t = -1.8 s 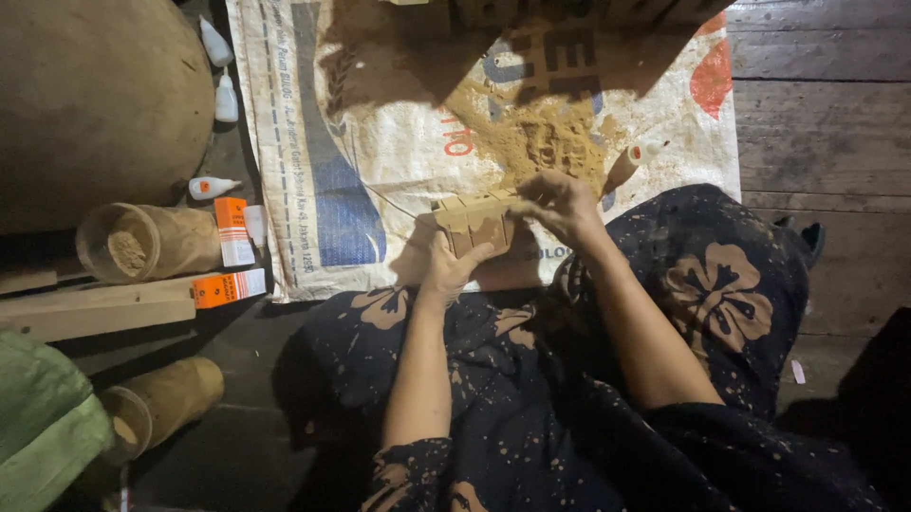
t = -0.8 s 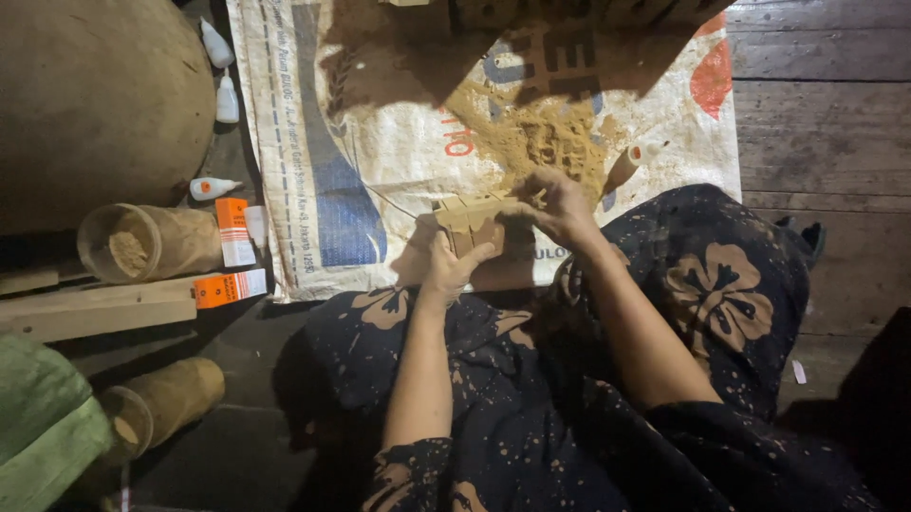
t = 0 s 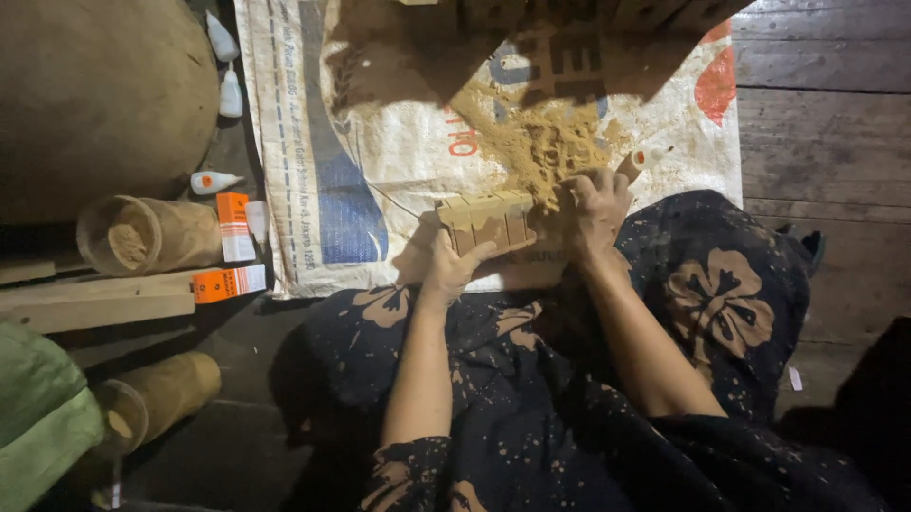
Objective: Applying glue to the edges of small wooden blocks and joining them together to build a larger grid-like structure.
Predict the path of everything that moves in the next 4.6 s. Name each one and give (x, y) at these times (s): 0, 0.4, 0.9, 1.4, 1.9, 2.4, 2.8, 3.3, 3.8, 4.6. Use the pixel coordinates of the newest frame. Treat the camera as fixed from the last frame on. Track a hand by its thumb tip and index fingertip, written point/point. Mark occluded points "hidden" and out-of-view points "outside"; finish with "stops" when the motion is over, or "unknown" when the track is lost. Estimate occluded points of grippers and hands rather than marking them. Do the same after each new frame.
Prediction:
right hand: (559, 184)/(564, 189) (503, 218)/(510, 201) (513, 222)/(522, 207) (505, 224)/(512, 209) (556, 201)/(558, 198) (528, 193)/(532, 201) (482, 229)/(485, 206) (486, 230)/(489, 208) (476, 235)/(477, 210) (475, 237)/(473, 213)

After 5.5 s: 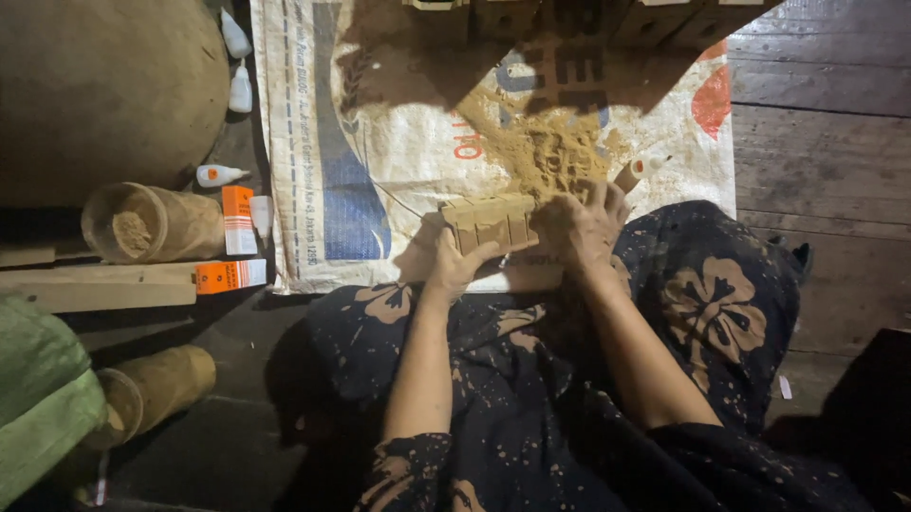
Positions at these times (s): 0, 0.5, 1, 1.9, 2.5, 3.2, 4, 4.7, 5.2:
left hand: (487, 249)/(467, 236) (492, 245)/(470, 241) (489, 244)/(469, 239) (486, 247)/(468, 235) (492, 246)/(467, 237) (485, 247)/(471, 236) (476, 249)/(466, 244) (466, 256)/(463, 243) (484, 243)/(466, 239)
right hand: (553, 206)/(556, 201) (528, 194)/(526, 208) (448, 235)/(449, 209) (449, 242)/(445, 212) (496, 233)/(495, 206) (517, 212)/(510, 204) (503, 199)/(501, 208) (481, 230)/(479, 212) (478, 239)/(472, 223)

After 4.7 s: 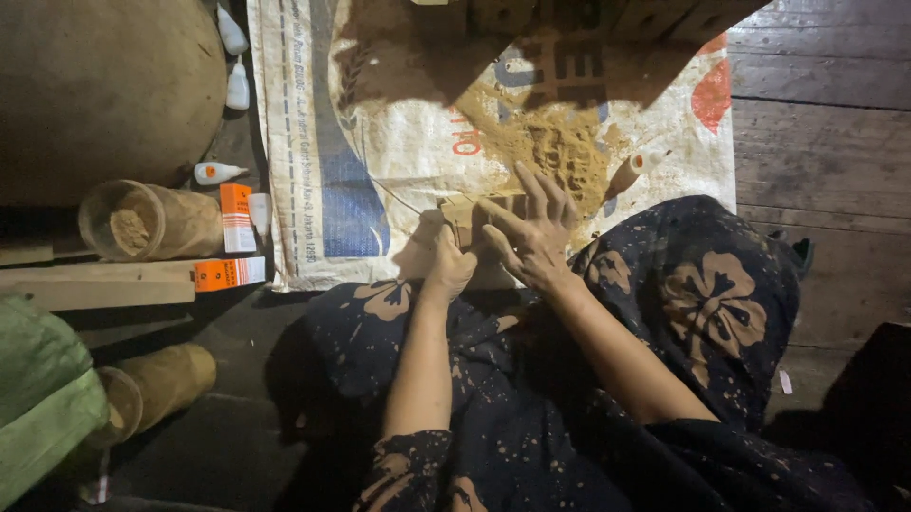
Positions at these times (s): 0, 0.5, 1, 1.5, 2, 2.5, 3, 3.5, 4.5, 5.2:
small white glue bottle: (643, 161) (643, 161) (643, 161) (558, 229) (514, 254) stops
left hand: (467, 253)/(464, 240) (485, 239)/(467, 236) (512, 236)/(483, 230) (501, 236)/(480, 222) (492, 260)/(472, 228) (500, 243)/(469, 227) (503, 247)/(474, 225) (496, 248)/(470, 228) (489, 256)/(479, 232) (479, 256)/(469, 231)
right hand: (482, 226)/(479, 209) (479, 236)/(473, 219) (641, 173)/(692, 156) (556, 231)/(566, 214) (514, 277)/(524, 256) (519, 279)/(522, 256) (524, 277)/(525, 260) (523, 267)/(532, 262) (524, 276)/(527, 258) (527, 277)/(524, 255)

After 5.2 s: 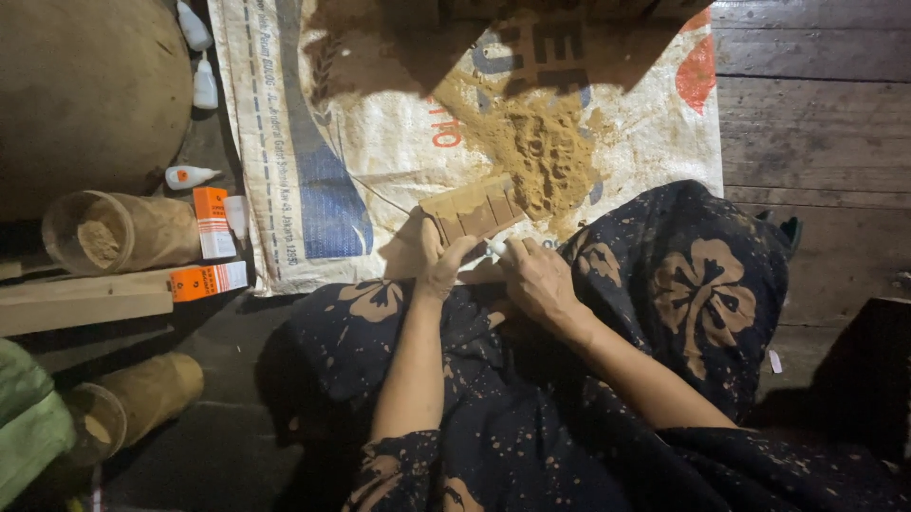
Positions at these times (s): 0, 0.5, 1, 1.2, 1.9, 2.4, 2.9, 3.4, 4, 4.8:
small grooved wooden box: (471, 212) (472, 214) (479, 217) (478, 213) (488, 207) (487, 206) (492, 208) (501, 215) (498, 214) (495, 211)
small white glue bottle: (500, 247) (525, 250) (530, 220) (524, 212) (520, 219) (484, 218) (472, 221) stops
left hand: (462, 251)/(450, 226) (464, 254)/(447, 231) (480, 255)/(470, 234) (487, 248)/(472, 222) (490, 248)/(479, 236) (504, 240)/(488, 236) (493, 238)/(476, 218) (498, 270)/(475, 232) (514, 261)/(489, 230) (517, 254)/(501, 227)
right hand: (511, 270)/(507, 248) (518, 272)/(523, 244) (521, 231)/(527, 213) (532, 212)/(514, 207) (508, 233)/(518, 210) (493, 228)/(489, 212) (489, 228)/(485, 218) (488, 228)/(481, 219) (482, 230)/(476, 219) (485, 225)/(485, 220)

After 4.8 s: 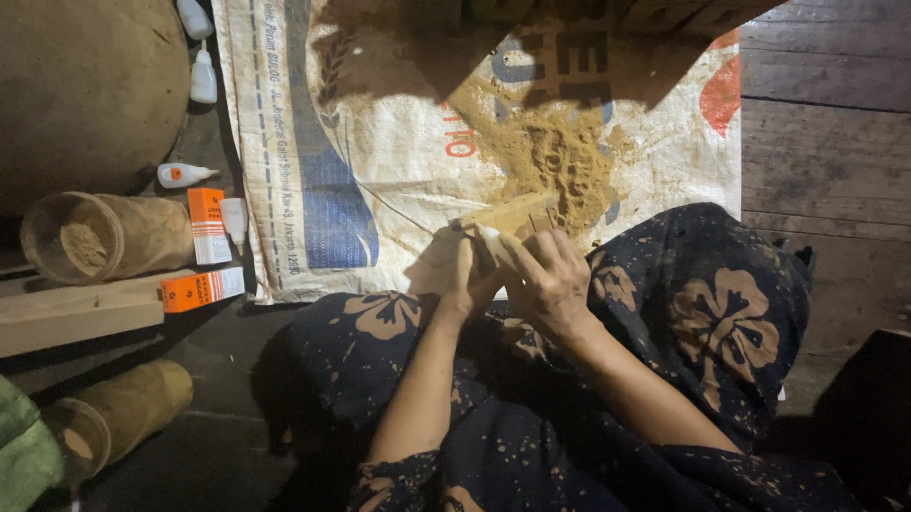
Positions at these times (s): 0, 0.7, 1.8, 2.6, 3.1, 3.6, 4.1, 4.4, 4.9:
small white glue bottle: (495, 243) (512, 240) (534, 235) (552, 229) (561, 225) (565, 221) (509, 240) (514, 240) (587, 221)
left hand: (529, 273)/(512, 243) (521, 272)/(502, 261) (510, 267)/(505, 245) (502, 272)/(497, 249) (508, 271)/(490, 246) (513, 270)/(491, 248) (525, 265)/(514, 266) (508, 269)/(503, 265) (504, 271)/(494, 244)
right hand: (506, 252)/(507, 247) (531, 245)/(524, 239) (542, 238)/(540, 233) (561, 234)/(559, 227) (568, 232)/(566, 225) (567, 225)/(571, 221) (528, 247)/(524, 242) (528, 243)/(525, 241) (581, 223)/(588, 217)

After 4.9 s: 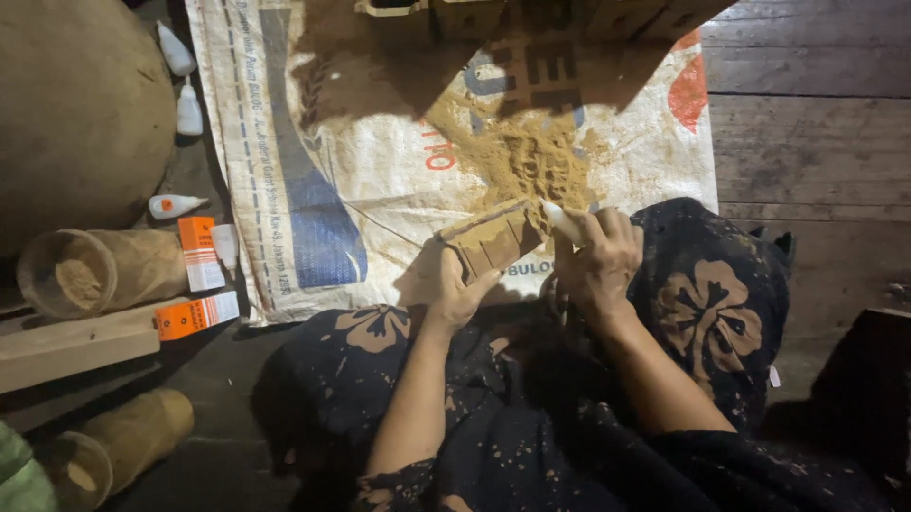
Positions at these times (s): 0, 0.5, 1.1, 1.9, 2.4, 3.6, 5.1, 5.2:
small grooved wooden box: (490, 239) (489, 240) (490, 238) (389, 196) (413, 221) (448, 250) (452, 245) (454, 245)
small white glue bottle: (562, 222) (550, 225) (555, 217) (609, 187) (615, 174) (637, 166) stops
left hand: (490, 276)/(479, 251) (489, 281)/(469, 253) (486, 294)/(464, 261) (424, 244)/(404, 240) (438, 253)/(395, 229) (412, 259)/(407, 265) (448, 264)/(429, 253) (448, 261)/(429, 247)
right hand: (559, 225)/(565, 218) (554, 232)/(555, 221) (557, 226)/(562, 215) (604, 192)/(620, 180) (621, 190)/(634, 170) (499, 234)/(502, 230) (495, 235)/(495, 221) (497, 238)/(498, 214)

